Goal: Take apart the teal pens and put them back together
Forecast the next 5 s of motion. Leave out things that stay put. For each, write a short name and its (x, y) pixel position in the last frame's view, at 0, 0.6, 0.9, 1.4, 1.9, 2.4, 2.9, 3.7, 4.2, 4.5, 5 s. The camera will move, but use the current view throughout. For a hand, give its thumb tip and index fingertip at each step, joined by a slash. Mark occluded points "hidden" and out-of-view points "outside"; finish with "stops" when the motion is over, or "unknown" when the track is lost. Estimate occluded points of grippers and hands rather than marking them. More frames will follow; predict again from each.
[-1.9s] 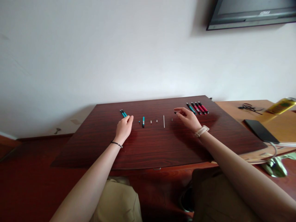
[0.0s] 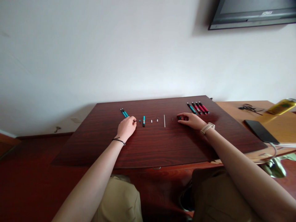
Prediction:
left hand: (135, 122)/(136, 122) (134, 119)/(135, 116) (146, 117)/(145, 106) (163, 127)/(168, 107) (164, 151)/(179, 139) (165, 137)/(176, 135) (164, 136)/(175, 133) (167, 142)/(174, 134) (152, 125)/(157, 122) (135, 118)/(134, 112) (133, 121)/(136, 121)
right hand: (178, 121)/(177, 117) (178, 116)/(180, 105) (174, 114)/(175, 98) (162, 130)/(164, 106) (158, 157)/(146, 141) (157, 138)/(149, 135) (159, 136)/(148, 134) (174, 117)/(174, 109) (173, 120)/(172, 114) (174, 119)/(171, 115) (176, 118)/(173, 118)

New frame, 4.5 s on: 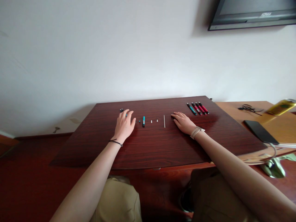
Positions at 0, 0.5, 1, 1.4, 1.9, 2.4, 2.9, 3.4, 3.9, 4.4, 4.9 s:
black pen grip section: hidden hidden (179, 114) (180, 114) (178, 111) (160, 120) (162, 121) (160, 122) (159, 121) stops
small silver pen tip: hidden hidden (135, 121) (137, 122) (136, 117) (158, 120) stops
left hand: (135, 119)/(133, 112) (133, 122)/(135, 121) (133, 122)/(136, 121) (135, 123)/(137, 124) (136, 116)/(135, 117) (158, 121)/(157, 121) (156, 122)/(156, 122) (158, 124)/(158, 123) (156, 123)/(156, 123) stops
right hand: (174, 120)/(171, 115) (176, 118)/(173, 118) (178, 114)/(178, 112) (180, 112)/(180, 111) (178, 107)/(177, 112) (159, 121)/(160, 119) (158, 123)/(159, 121) (159, 121)/(162, 122) (159, 121)/(161, 123) (160, 120)/(161, 127) (159, 123)/(160, 123)

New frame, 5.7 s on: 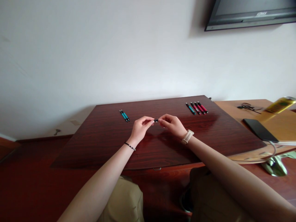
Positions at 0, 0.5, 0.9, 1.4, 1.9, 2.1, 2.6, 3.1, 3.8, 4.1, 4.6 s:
black pen grip section: (156, 120) (156, 120) (156, 122) (149, 125) stops
white ink refill: (164, 120) (164, 120) (164, 120) (164, 120) (164, 120) (164, 120) (164, 120) (164, 121) (166, 120) (169, 122) (171, 123)
left hand: (154, 122)/(153, 121) (153, 121)/(153, 120) (154, 121)/(153, 120) (150, 123)/(151, 122) (149, 126)/(150, 125) stops
right hand: (159, 120)/(160, 122) (159, 121)/(159, 122) (157, 123)/(158, 129) (167, 121)/(167, 119) (168, 123)/(170, 123) (168, 121)/(169, 120) (167, 123)/(167, 123) (163, 124)/(162, 124) (170, 123)/(169, 121) (173, 126)/(172, 124) (173, 129)/(174, 126)

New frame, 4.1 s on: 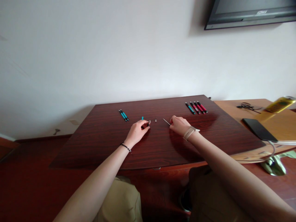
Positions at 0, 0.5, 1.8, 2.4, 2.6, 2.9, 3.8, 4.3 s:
white ink refill: (167, 122) (169, 123) (167, 118) (174, 109) (178, 107) (176, 112) (169, 120) (164, 125)
left hand: (149, 127)/(150, 126) (149, 128)/(150, 125) (150, 129)/(154, 125) (151, 132)/(152, 128) (150, 132)/(152, 128) (150, 131)/(152, 127) (141, 128)/(149, 123) (141, 127)/(141, 119)
right hand: (173, 126)/(171, 124) (172, 129)/(173, 125) (169, 122)/(168, 122) (174, 115)/(173, 114) (179, 112)/(176, 111) (173, 115)/(176, 113) (173, 123)/(169, 117) (170, 126)/(164, 120)

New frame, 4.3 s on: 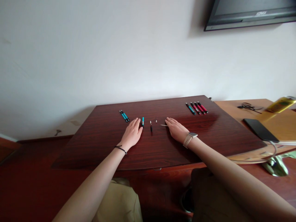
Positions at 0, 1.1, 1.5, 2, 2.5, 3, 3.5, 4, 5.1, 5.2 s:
white ink refill: (165, 125) (168, 122) (173, 116) (166, 115) (167, 125) (171, 151) (171, 150) (171, 151) (160, 141) (160, 141)
left hand: (142, 127)/(141, 119) (142, 128)/(141, 120) (139, 124)/(139, 117) (152, 126)/(155, 121) (156, 124)/(158, 122) (163, 131)/(166, 127) (169, 145)/(172, 147) (170, 149)/(169, 150) (157, 139)/(157, 141) (157, 139)/(158, 141)
right hand: (171, 127)/(165, 120) (172, 122)/(168, 123) (172, 119)/(170, 118) (163, 119)/(163, 117) (160, 121)/(160, 118) (161, 119)/(163, 116) (164, 117)/(166, 115) (167, 115)/(170, 112) stops

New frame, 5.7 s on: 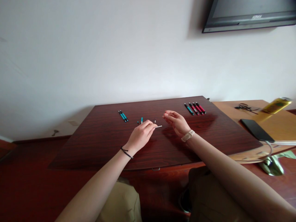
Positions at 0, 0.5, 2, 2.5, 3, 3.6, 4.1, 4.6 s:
white ink refill: (157, 127) (152, 121) (150, 119) (151, 120) hidden hidden hidden (152, 124)
small pen spring: hidden (158, 120) (154, 124) (153, 123) hidden hidden hidden (154, 123)
left hand: (154, 129)/(158, 128) (150, 124)/(152, 124) (148, 122)/(152, 118) (150, 122)/(151, 125) (151, 125)/(152, 128) (152, 126)/(152, 129) (152, 126)/(152, 129) (152, 125)/(152, 126)
right hand: (166, 116)/(168, 113) (161, 118)/(162, 115) (157, 123)/(157, 120) stops

